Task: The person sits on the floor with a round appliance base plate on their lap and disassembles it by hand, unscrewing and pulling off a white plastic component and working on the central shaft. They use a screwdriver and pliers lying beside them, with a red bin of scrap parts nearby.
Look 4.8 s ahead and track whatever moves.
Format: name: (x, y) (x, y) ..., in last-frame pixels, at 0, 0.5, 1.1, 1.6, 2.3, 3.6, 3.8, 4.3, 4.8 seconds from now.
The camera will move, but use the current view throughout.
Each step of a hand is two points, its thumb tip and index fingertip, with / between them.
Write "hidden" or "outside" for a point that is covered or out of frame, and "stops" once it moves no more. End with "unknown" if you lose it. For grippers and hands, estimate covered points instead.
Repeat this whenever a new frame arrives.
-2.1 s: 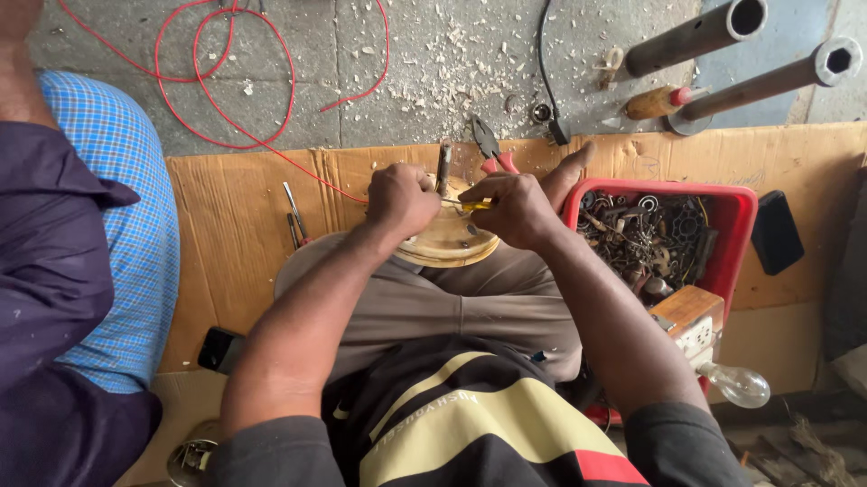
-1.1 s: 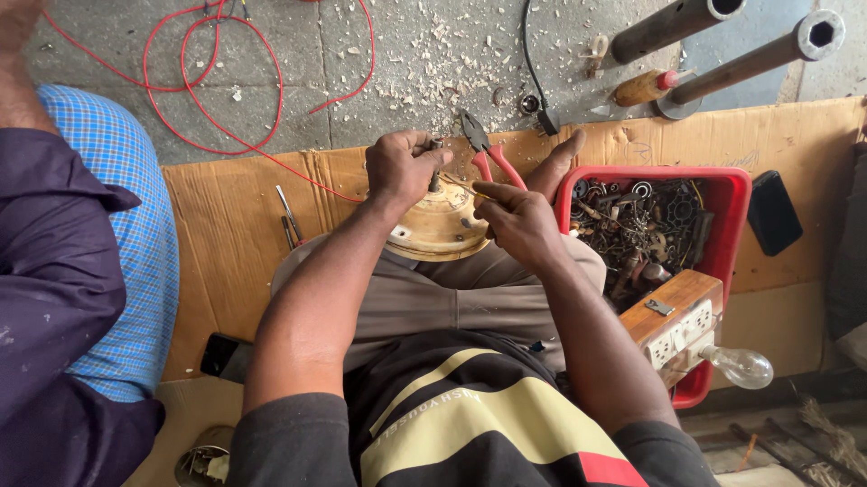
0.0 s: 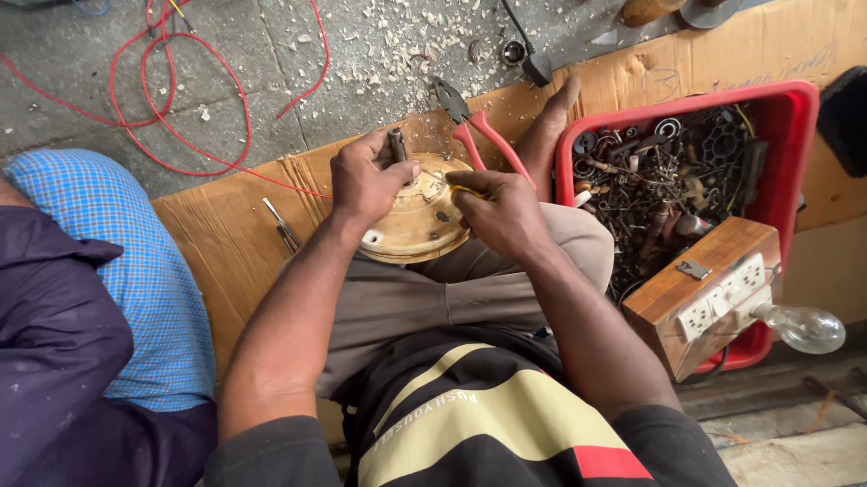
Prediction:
round cream appliance base plate with shaft: (415, 212) (403, 206) (435, 191) (448, 183) (452, 184) (445, 206) (445, 201) (457, 186) (472, 189)
small yellow-handled screwdriver: (454, 188) (445, 182) (452, 163) (459, 160) (470, 147) (484, 177) (476, 183) (474, 165) (497, 154)
left hand: (416, 166)/(408, 142) (409, 169)/(405, 143) (432, 156)/(423, 156) (449, 149)/(441, 154) (449, 152)/(441, 153) (453, 129)/(433, 128) (454, 117)/(448, 114) (468, 104)/(466, 104) (479, 111)/(470, 114)
right hand: (454, 194)/(447, 179) (448, 191)/(440, 177) (453, 170)/(452, 157) (459, 165)/(465, 159) (469, 154)/(466, 144) (481, 183)/(479, 164) (480, 185)/(472, 168) (472, 167)/(484, 151) (499, 156)/(496, 150)

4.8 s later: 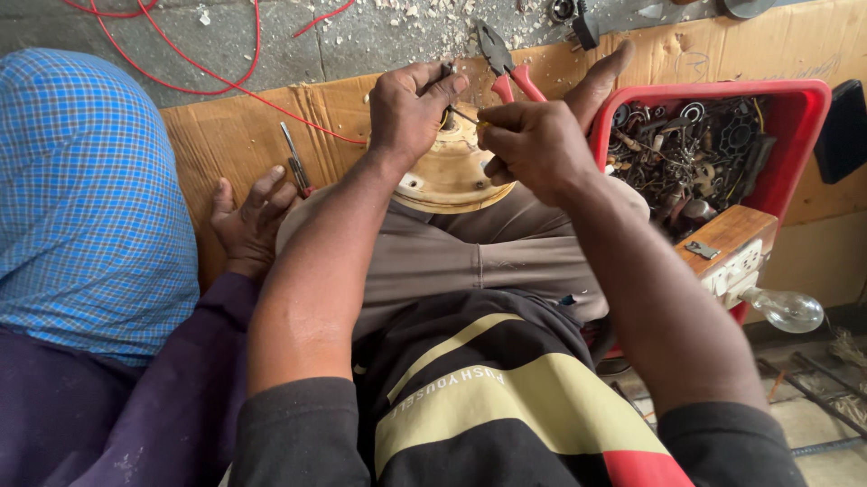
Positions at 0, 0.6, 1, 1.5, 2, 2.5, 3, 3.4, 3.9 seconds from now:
round cream appliance base plate with shaft: (450, 161) (441, 171) (445, 180) (448, 181) (428, 175) (413, 172) (414, 160) (413, 161) (430, 167)
small yellow-handled screwdriver: (481, 126) (475, 142) (477, 133) (491, 138) (464, 150) (444, 138) (450, 114) (439, 130) (454, 121)
left hand: (467, 77)/(456, 79) (464, 92)/(443, 91) (461, 105)/(446, 106) (454, 102)/(440, 87) (439, 98)/(415, 98) (429, 107)/(414, 101) (423, 97)/(420, 88) (409, 107)/(411, 102) (401, 118)/(399, 117)
right hand: (484, 128)/(479, 122) (471, 150)/(465, 138) (493, 138)/(469, 119) (499, 145)/(484, 126) (466, 144)/(454, 149) (451, 137)/(443, 133) (444, 130)/(449, 109) (436, 115)/(433, 131) (444, 141)/(429, 113)

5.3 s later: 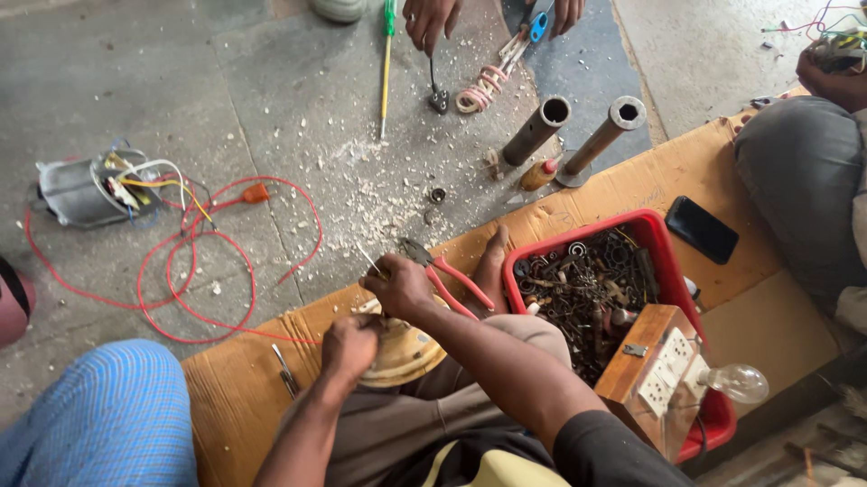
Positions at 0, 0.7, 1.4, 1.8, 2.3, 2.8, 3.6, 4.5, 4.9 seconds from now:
round cream appliance base plate with shaft: (400, 346) (387, 397) (391, 407) (401, 405) (406, 400) (401, 381) (388, 336) stops
small yellow-handled screwdriver: (377, 269) (486, 164) (477, 152) (472, 146) (484, 125) (461, 178) (421, 267) stops
left hand: (380, 319)/(381, 321) (360, 365)/(358, 351) (364, 381)/(363, 367) (378, 377)/(374, 362) (385, 374)/(380, 359) (381, 345)/(373, 335) (362, 282)/(353, 272) stops
right hand: (352, 278)/(369, 273) (481, 157)/(486, 153) (488, 161)/(491, 165) (477, 152)/(467, 142) (477, 131)/(474, 118) (450, 208)/(440, 218) (409, 266)/(410, 262) stops

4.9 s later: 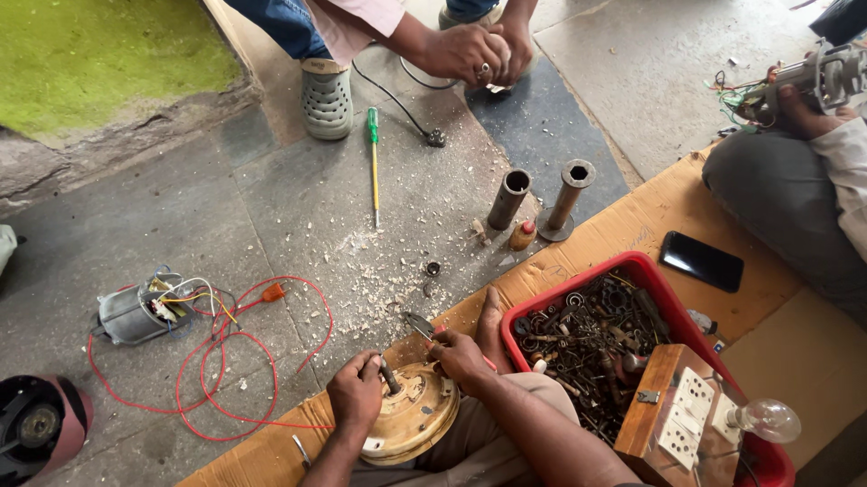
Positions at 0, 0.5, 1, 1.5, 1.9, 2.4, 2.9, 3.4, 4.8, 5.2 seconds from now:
round cream appliance base plate with shaft: (408, 411) (416, 410) (426, 404) (426, 403) (424, 411) (416, 420) (412, 418) (414, 418) (416, 418) (412, 426)
small yellow-handled screwdriver: (436, 340) (447, 344) (460, 349) (456, 367) (434, 384) (426, 382) (418, 379) (421, 379) (421, 370) (421, 380)
left hand: (379, 355)/(376, 348) (387, 344)/(382, 354) (408, 340)/(408, 330) (418, 352)/(407, 334) (409, 384)/(404, 383) (402, 397)/(400, 387) (397, 352)/(384, 356) (400, 351)/(384, 358) (402, 355)/(385, 369) (396, 363)/(382, 368)
right hand: (419, 336)/(422, 334) (422, 326)/(419, 320) (461, 345)/(455, 343) (460, 369)/(458, 362) (438, 383)/(435, 385) (414, 385)/(411, 388) (412, 382)/(415, 383) (418, 378)/(419, 375) (421, 377)/(424, 368) (425, 387)/(417, 378)

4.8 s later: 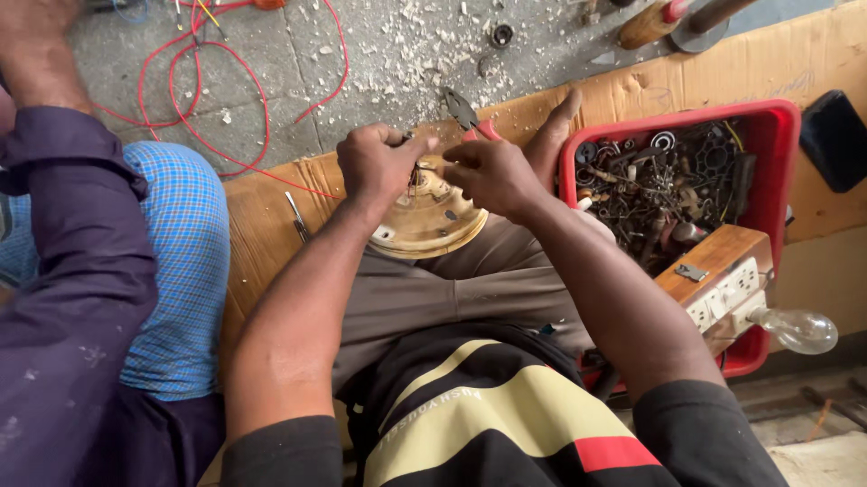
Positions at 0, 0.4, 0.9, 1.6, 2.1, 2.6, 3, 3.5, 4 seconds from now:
round cream appliance base plate with shaft: (425, 211) (420, 217) (405, 219) (420, 220) (414, 222) (415, 222) (418, 216) (431, 198) (436, 199)
small yellow-handled screwdriver: (444, 165) (443, 175) (430, 198) (445, 179) (429, 196) (447, 197) (445, 195) (446, 172) (468, 173)
left hand: (428, 141)/(404, 151) (419, 148)/(402, 149) (412, 157)/(402, 157) (419, 149)/(400, 157) (422, 154)/(394, 163) (426, 152)/(404, 158) (434, 147)/(407, 154) (456, 129)/(426, 131) (459, 130)/(430, 130)
right hand: (443, 172)/(448, 163) (445, 184)/(439, 171) (440, 190)/(427, 194) (446, 185)/(437, 179) (429, 198)/(426, 189) (441, 205)/(432, 187) (445, 203)/(438, 187) (443, 182)/(440, 172) (458, 178)/(448, 167)

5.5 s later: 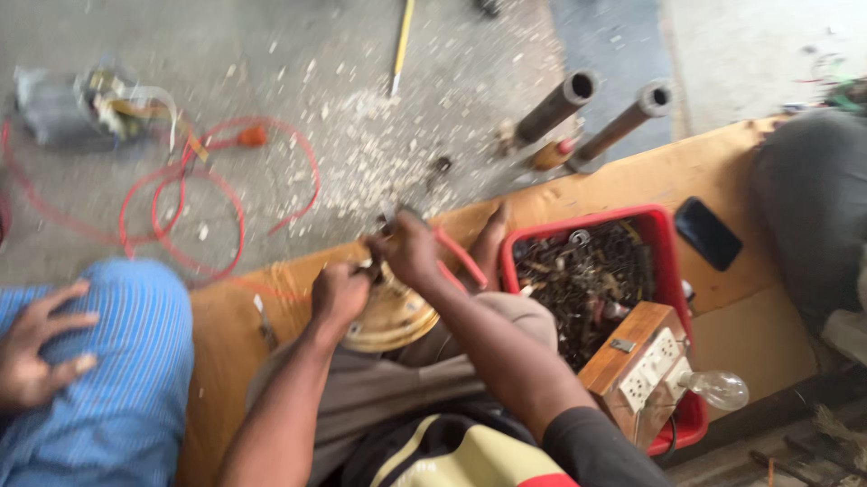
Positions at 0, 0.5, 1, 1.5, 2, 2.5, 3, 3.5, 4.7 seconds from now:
round cream appliance base plate with shaft: (386, 308) (378, 306) (362, 287) (368, 285) (371, 298) (367, 346) (365, 339) (373, 311) (376, 342)
small yellow-handled screwdriver: hidden (372, 225) (363, 227) (380, 213) (451, 195) (510, 181) (541, 222) (513, 253) (455, 164)
small white plastic component: (505, 137) (505, 137) (505, 137) (505, 137) (505, 137) (505, 162) (498, 207) (469, 230) (397, 370)
left hand: (372, 265)/(369, 269) (365, 279)/(375, 284) (362, 298)/(369, 310) (322, 307)/(324, 300) (322, 332)/(322, 322) (310, 388)/(309, 378) (307, 375)/(305, 365) (320, 332)/(316, 322) (384, 390)/(378, 372)
right hand: (356, 227)/(377, 223) (349, 228)/(360, 230) (344, 237)/(348, 225) (346, 237)/(366, 231) (466, 176)/(468, 171) (501, 172)/(497, 163) (532, 207)/(520, 200) (490, 259)/(488, 230) (439, 164)/(443, 158)

